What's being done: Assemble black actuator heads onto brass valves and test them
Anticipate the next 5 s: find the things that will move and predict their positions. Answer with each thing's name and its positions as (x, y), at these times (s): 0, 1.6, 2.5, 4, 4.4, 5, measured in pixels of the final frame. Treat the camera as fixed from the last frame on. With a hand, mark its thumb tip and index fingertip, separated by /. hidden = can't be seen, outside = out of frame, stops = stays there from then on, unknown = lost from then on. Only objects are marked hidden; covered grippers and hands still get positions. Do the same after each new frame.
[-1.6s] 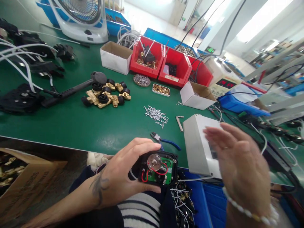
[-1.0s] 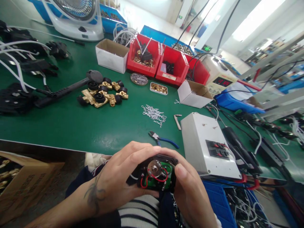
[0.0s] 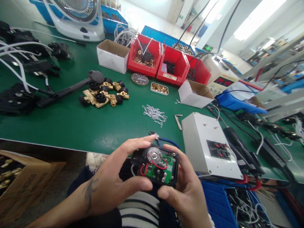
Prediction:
black actuator head with white cable: (156, 166) (141, 144) hidden (138, 134) stops
brass valve with black collar: (101, 98) (101, 97) (168, 157) hidden (172, 168) (154, 146)
blue-handled cutting pliers: (161, 139) (161, 139) (161, 139) (161, 139) (161, 139) (167, 142)
black hammer: (73, 88) (73, 88) (73, 88) (73, 88) (65, 76) (56, 80)
left hand: (152, 181)/(149, 145) (108, 103)/(108, 93) unknown
right hand: (157, 194)/(165, 147) (145, 142)/(151, 133) (175, 169)/(160, 151) unknown

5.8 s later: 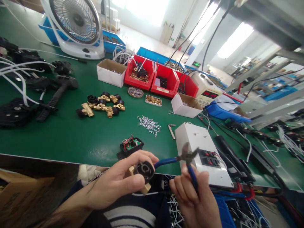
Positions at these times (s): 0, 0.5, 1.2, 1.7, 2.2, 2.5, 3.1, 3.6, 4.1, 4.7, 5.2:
brass valve with black collar: (143, 174) (141, 165) (141, 171) (138, 175) (136, 176) (135, 178) (137, 177) (141, 179) (142, 169) (152, 177) (161, 176)
blue-handled cutting pliers: (183, 162) (190, 197) (165, 183) (162, 184) (161, 183) (161, 183) (163, 182) (165, 184) (164, 157) (159, 149) (159, 149)
left hand: (147, 175)/(153, 169) (151, 174)/(151, 152) (156, 181)/(152, 157) (155, 180)/(148, 160) (153, 179)/(149, 167) (153, 180)/(149, 171) (153, 176)/(150, 175) (159, 187)/(155, 175) (159, 183)/(153, 161) (139, 164)/(142, 176) (136, 155)/(131, 138)
right hand: (202, 169)/(182, 178) (187, 193)/(170, 176) (161, 175)/(148, 199) (159, 173)/(146, 202) (157, 174)/(143, 197) (156, 174)/(145, 201) (158, 173)/(145, 197) (161, 176)/(151, 207) (154, 159)/(152, 162) (145, 189)/(150, 166) (154, 184)/(161, 166)

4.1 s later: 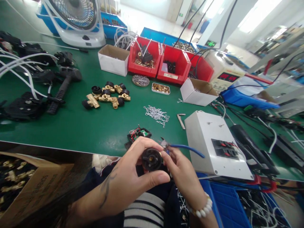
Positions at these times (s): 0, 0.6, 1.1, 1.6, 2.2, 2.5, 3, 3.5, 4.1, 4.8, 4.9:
black actuator head with white cable: (139, 135) (139, 135) (141, 137) (144, 134) (152, 138) (156, 143) (163, 136) (163, 142) (144, 132) (145, 134) (146, 134)
brass valve with black collar: (152, 160) (162, 168) (172, 168) (155, 166) (155, 168) (158, 168) (163, 158) (165, 166) (147, 145) (148, 148) (149, 150)
blue-handled cutting pliers: (174, 148) (169, 139) stops
small metal R-clip pin: hidden hidden hidden hidden hidden hidden hidden hidden (160, 124) (162, 122) (160, 132)
left hand: (170, 175)/(163, 151) (148, 155)/(151, 167) (144, 145)/(139, 128) (136, 124)/(145, 125) (146, 139)/(153, 116) (156, 148)/(161, 118) (161, 164)/(158, 128) (162, 172)/(159, 137) (146, 150)/(141, 127) (147, 152)/(141, 127) (148, 155)/(141, 127)
right hand: (163, 150)/(161, 153) (155, 180)/(160, 157) (164, 175)/(172, 157) (163, 170)/(155, 154) (164, 171)/(155, 155) (161, 170)/(156, 154) (175, 156)/(163, 146) unknown

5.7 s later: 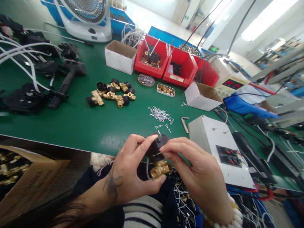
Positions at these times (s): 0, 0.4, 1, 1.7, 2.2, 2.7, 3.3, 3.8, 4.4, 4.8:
black actuator head with white cable: (158, 146) (153, 141) (150, 137) (156, 141) (156, 142) (158, 143) (157, 144) (159, 143) stops
brass valve with black collar: (160, 167) (156, 157) (152, 153) (156, 159) (157, 161) (158, 161) stops
blue-handled cutting pliers: (170, 142) (170, 142) (179, 151) (242, 149) (185, 155) (188, 155) (191, 154) (303, 166) (187, 162) (266, 150)
small metal R-clip pin: (159, 153) (155, 146) (152, 142) (157, 147) (157, 149) (159, 150) (159, 151) (160, 149) stops
left hand: (157, 169)/(156, 135) (155, 163)/(154, 133) (152, 158)/(150, 130) (155, 164)/(157, 133) (156, 166)/(159, 134) (157, 167)/(160, 135) stops
right hand: (166, 149)/(161, 152) (172, 142)/(180, 122) (184, 158)/(183, 150) (204, 148)/(206, 144) (191, 157)/(187, 153) unknown

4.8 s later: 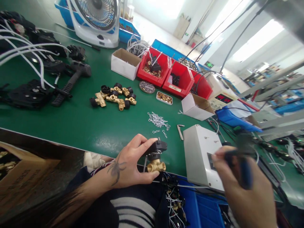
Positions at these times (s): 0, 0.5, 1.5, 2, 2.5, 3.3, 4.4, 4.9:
brass valve with black collar: (156, 164) (156, 165) (156, 165) (157, 168) (158, 168) (159, 172) (157, 165) (157, 165)
blue-handled cutting pliers: (243, 157) (211, 161) (258, 172) (168, 166) (163, 160) (154, 174) (176, 162) (249, 161)
left hand: (153, 170)/(158, 140) (154, 170)/(159, 141) (154, 170)/(159, 141) (154, 171)/(160, 142) (157, 172)/(158, 148) (158, 178)/(159, 150) (155, 171)/(152, 158) (155, 171)/(152, 158)
right hand: (201, 157)/(201, 156) (199, 159)/(199, 159) (201, 157)/(201, 157) (183, 164)/(183, 166) (165, 158)/(162, 152) (167, 163)/(163, 160) (188, 161)/(185, 160) (201, 156)/(200, 152)

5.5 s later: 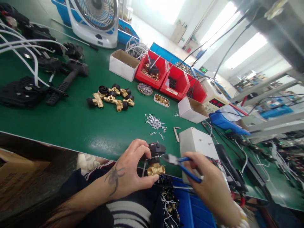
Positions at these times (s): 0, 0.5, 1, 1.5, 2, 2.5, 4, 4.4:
blue-handled cutting pliers: (181, 163) (233, 172) (175, 165) (224, 169) (173, 166) (255, 178) (184, 165) (168, 166)
right hand: (188, 163)/(184, 161) (196, 159)/(193, 157) (189, 164)/(182, 161) (197, 161)/(193, 158) (190, 165)/(183, 165) (201, 159)/(199, 158) (197, 163)/(190, 161) (192, 166)/(183, 164)

